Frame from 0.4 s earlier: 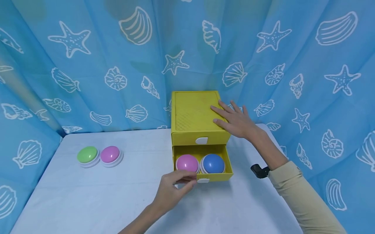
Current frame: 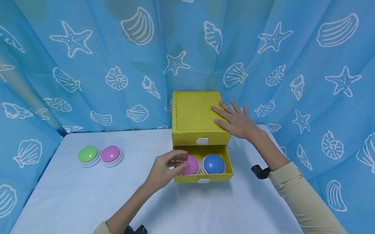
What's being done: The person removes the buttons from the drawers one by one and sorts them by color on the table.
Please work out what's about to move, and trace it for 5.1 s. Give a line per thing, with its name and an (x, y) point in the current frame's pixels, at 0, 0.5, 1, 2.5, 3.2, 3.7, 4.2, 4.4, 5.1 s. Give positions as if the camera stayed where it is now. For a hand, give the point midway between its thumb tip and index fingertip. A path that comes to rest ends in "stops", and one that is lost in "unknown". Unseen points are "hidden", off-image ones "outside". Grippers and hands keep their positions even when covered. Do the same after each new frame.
pink dome button with white base: (189, 165) (189, 165) (188, 165) (192, 161) (187, 155) (166, 151) (135, 158) (124, 164) (98, 174)
left hand: (192, 158) (195, 160) (196, 161) (197, 159) (193, 152) (172, 148) (142, 155) (132, 159) (106, 169)

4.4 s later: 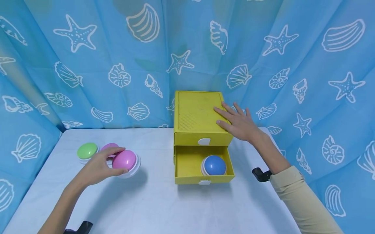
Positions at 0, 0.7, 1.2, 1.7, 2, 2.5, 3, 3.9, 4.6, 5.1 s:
pink dome button with white base: (126, 162) (99, 172) (84, 173) (78, 174) stops
left hand: (133, 158) (106, 167) (91, 167) (85, 168) (84, 168) (83, 169) (89, 158) (162, 154) (194, 153) (213, 157)

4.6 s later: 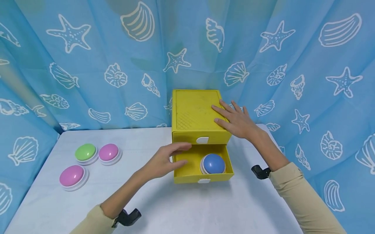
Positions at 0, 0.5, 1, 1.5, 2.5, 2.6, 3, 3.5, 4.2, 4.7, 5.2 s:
blue dome button with white base: (213, 164) (213, 164) (214, 164) (215, 164) (217, 159) (217, 159) (217, 157) (201, 154) (155, 157) (132, 166) (115, 173)
left hand: (193, 152) (211, 156) (219, 161) (219, 161) (221, 156) (221, 155) (220, 153) (204, 151) (161, 153) (139, 162) (123, 168)

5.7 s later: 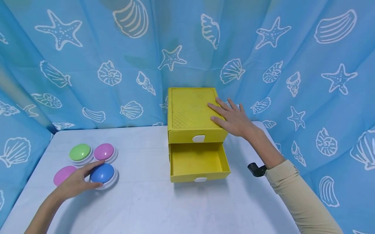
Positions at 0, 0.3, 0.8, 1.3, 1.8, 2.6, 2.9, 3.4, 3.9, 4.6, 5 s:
yellow plastic drawer with white handle: (199, 166) (199, 166) (199, 166) (199, 166) (199, 166) (199, 166) (199, 166) (199, 166) (199, 166) (199, 160) (198, 157)
left hand: (112, 171) (111, 171) (108, 172) (107, 172) (111, 160) (143, 166) (159, 171) (186, 187) (197, 184) (201, 173) (200, 165)

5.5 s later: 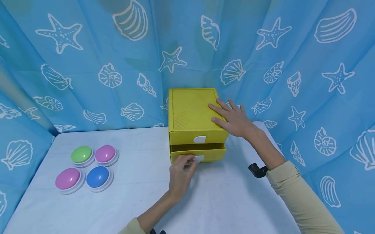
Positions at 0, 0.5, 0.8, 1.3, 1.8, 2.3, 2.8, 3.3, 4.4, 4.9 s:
yellow plastic drawer with white handle: hidden (197, 159) (197, 159) (197, 159) (197, 159) (197, 159) (197, 159) (196, 160) (197, 170) (198, 176)
left hand: (199, 158) (199, 152) (198, 151) (198, 152) (196, 156) (197, 160) (196, 159) (196, 161) (199, 179) (201, 191)

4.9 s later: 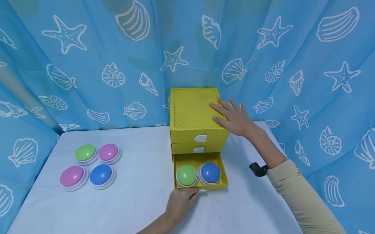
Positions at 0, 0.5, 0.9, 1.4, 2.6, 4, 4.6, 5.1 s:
green dome button with white base: (187, 175) (187, 175) (187, 175) (187, 175) (187, 175) (170, 169) (138, 170) (134, 161)
left hand: (202, 189) (202, 190) (199, 176) (195, 169) (193, 174) (175, 166) (145, 167) (140, 158)

